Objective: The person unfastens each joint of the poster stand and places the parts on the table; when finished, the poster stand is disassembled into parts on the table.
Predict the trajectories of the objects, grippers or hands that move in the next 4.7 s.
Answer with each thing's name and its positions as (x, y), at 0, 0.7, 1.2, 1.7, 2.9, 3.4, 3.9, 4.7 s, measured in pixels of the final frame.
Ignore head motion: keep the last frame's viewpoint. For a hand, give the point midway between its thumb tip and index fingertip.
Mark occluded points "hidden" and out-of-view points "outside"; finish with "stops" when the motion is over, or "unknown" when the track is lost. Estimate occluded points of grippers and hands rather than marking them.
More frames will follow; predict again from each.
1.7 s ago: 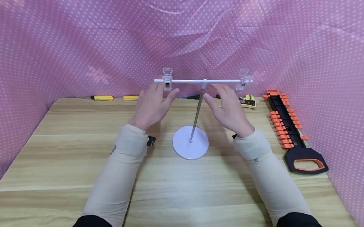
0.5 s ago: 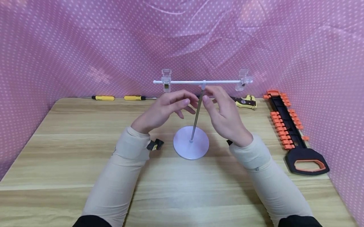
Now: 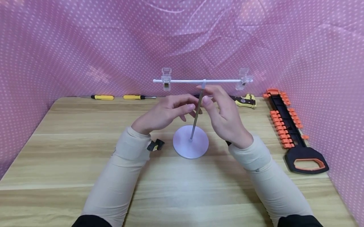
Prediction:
white crossbar with clear clips: (204, 81) (204, 82) (206, 86) (209, 88) (213, 93) (214, 95) (213, 94) (215, 97)
metal stand pole: (197, 113) (197, 114) (199, 116) (201, 118) (204, 122) stops
round white stand base: (191, 142) (191, 142) (192, 144) (192, 145) (194, 148) stops
left hand: (195, 107) (199, 113) (201, 115) (203, 117) (205, 124) (205, 125) (204, 124) (202, 125)
right hand: (199, 93) (199, 94) (199, 96) (200, 103) (202, 98) (203, 99) (202, 100) (205, 107)

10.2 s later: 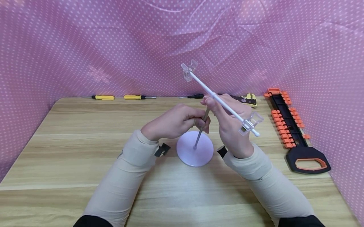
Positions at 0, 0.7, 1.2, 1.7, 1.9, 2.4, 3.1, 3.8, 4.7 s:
white crossbar with clear clips: (213, 95) (214, 95) (214, 95) (215, 94) (215, 94) (216, 94) (275, 84) (257, 76) (236, 87)
right hand: (203, 99) (203, 99) (203, 98) (203, 99) (203, 99) (204, 99) (251, 84) (245, 78) (232, 90)

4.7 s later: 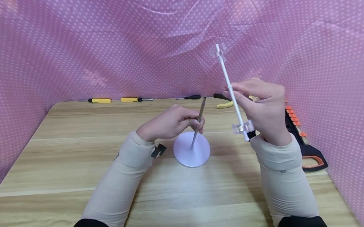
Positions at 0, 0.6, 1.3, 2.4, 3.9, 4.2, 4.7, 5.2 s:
white crossbar with clear clips: (230, 87) (218, 98) (214, 101) (213, 108) (212, 110) (213, 111) (211, 112) (211, 113)
right hand: (225, 90) (217, 98) (213, 101) (211, 107) (210, 110) stops

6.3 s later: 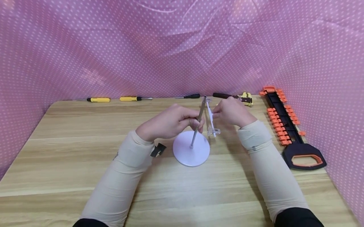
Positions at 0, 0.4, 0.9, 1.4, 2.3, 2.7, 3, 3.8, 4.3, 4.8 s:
white crossbar with clear clips: (210, 115) (210, 117) (211, 118) (209, 120) (214, 122) stops
right hand: (208, 115) (209, 117) (209, 117) (209, 119) (210, 119) (205, 108) (202, 99) (201, 101) (198, 106) (197, 105)

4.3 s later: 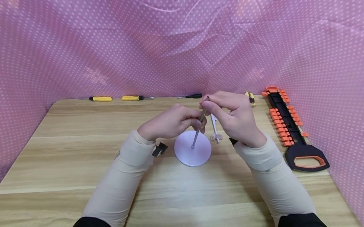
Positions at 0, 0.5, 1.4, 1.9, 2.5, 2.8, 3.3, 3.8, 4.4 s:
left hand: (199, 127) (201, 127) (195, 134) (191, 141) (190, 147) stops
right hand: (200, 106) (200, 105) (198, 106) (198, 106) (198, 106) (196, 106) (200, 104) (203, 102) (204, 99)

